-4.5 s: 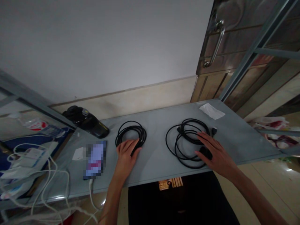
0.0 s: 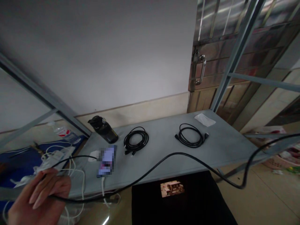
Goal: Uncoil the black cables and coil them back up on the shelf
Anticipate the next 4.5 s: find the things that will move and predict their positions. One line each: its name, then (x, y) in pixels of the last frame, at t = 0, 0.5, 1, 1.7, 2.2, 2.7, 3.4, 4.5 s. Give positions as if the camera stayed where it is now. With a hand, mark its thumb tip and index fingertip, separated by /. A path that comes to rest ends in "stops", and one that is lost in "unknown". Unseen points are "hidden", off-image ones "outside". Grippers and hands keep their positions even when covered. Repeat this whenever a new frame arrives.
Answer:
black cable: hidden hidden (163, 137) (150, 168) (155, 171) (160, 174) (164, 132) (166, 140)

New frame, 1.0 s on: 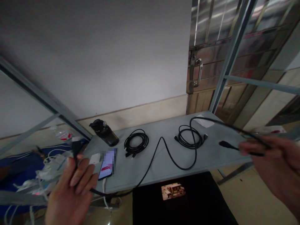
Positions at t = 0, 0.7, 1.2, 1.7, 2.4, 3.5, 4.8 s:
black cable: (162, 139) (150, 170) (155, 173) (160, 176) (164, 134) (166, 142) (166, 145)
left hand: (79, 160)/(82, 162) (129, 179)/(130, 178) unknown

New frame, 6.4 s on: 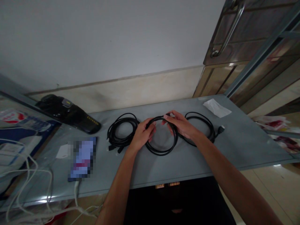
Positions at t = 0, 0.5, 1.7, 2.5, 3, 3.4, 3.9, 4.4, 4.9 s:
black cable: (161, 136) (160, 139) (124, 129) stops
black cable: (200, 128) (200, 128) (200, 128) (198, 129) (198, 130) (197, 126) (171, 125) stops
left hand: (158, 123)/(158, 123) (154, 118)/(158, 128) (130, 139)/(132, 130) (153, 128)/(156, 130) (152, 129)/(153, 131) (154, 130)/(153, 131) (157, 132)/(155, 136) (160, 134)/(157, 134) (149, 130)/(147, 126)
right hand: (163, 116)/(165, 118) (164, 119)/(164, 121) (166, 118)/(164, 121) (186, 141)/(189, 136) (186, 140)/(189, 142) (184, 134)/(185, 135) (162, 137)/(161, 135) (162, 137)/(160, 135) (170, 131)/(167, 133)

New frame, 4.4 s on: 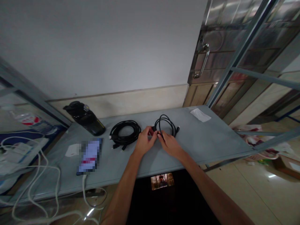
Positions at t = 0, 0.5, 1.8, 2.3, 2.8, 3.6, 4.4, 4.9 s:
black cable: (165, 127) (164, 126) (167, 130) (173, 137) (175, 156) (157, 168) (158, 149) (160, 134)
left hand: (157, 132)/(154, 133) (149, 129)/(147, 126) unknown
right hand: (158, 136)/(156, 135) (165, 130)/(162, 132) (253, 135)/(256, 143) (289, 140)/(281, 140) (211, 161)/(207, 156) (171, 176)/(165, 174) (168, 166)/(161, 169) (177, 127)/(173, 126)

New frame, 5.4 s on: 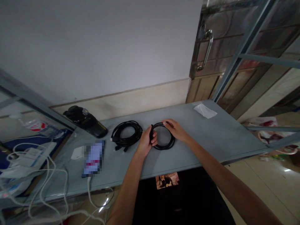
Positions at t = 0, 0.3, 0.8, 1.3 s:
left hand: (153, 124)/(153, 134) (155, 125)/(155, 127) (156, 126)/(154, 123) (157, 127)/(160, 126)

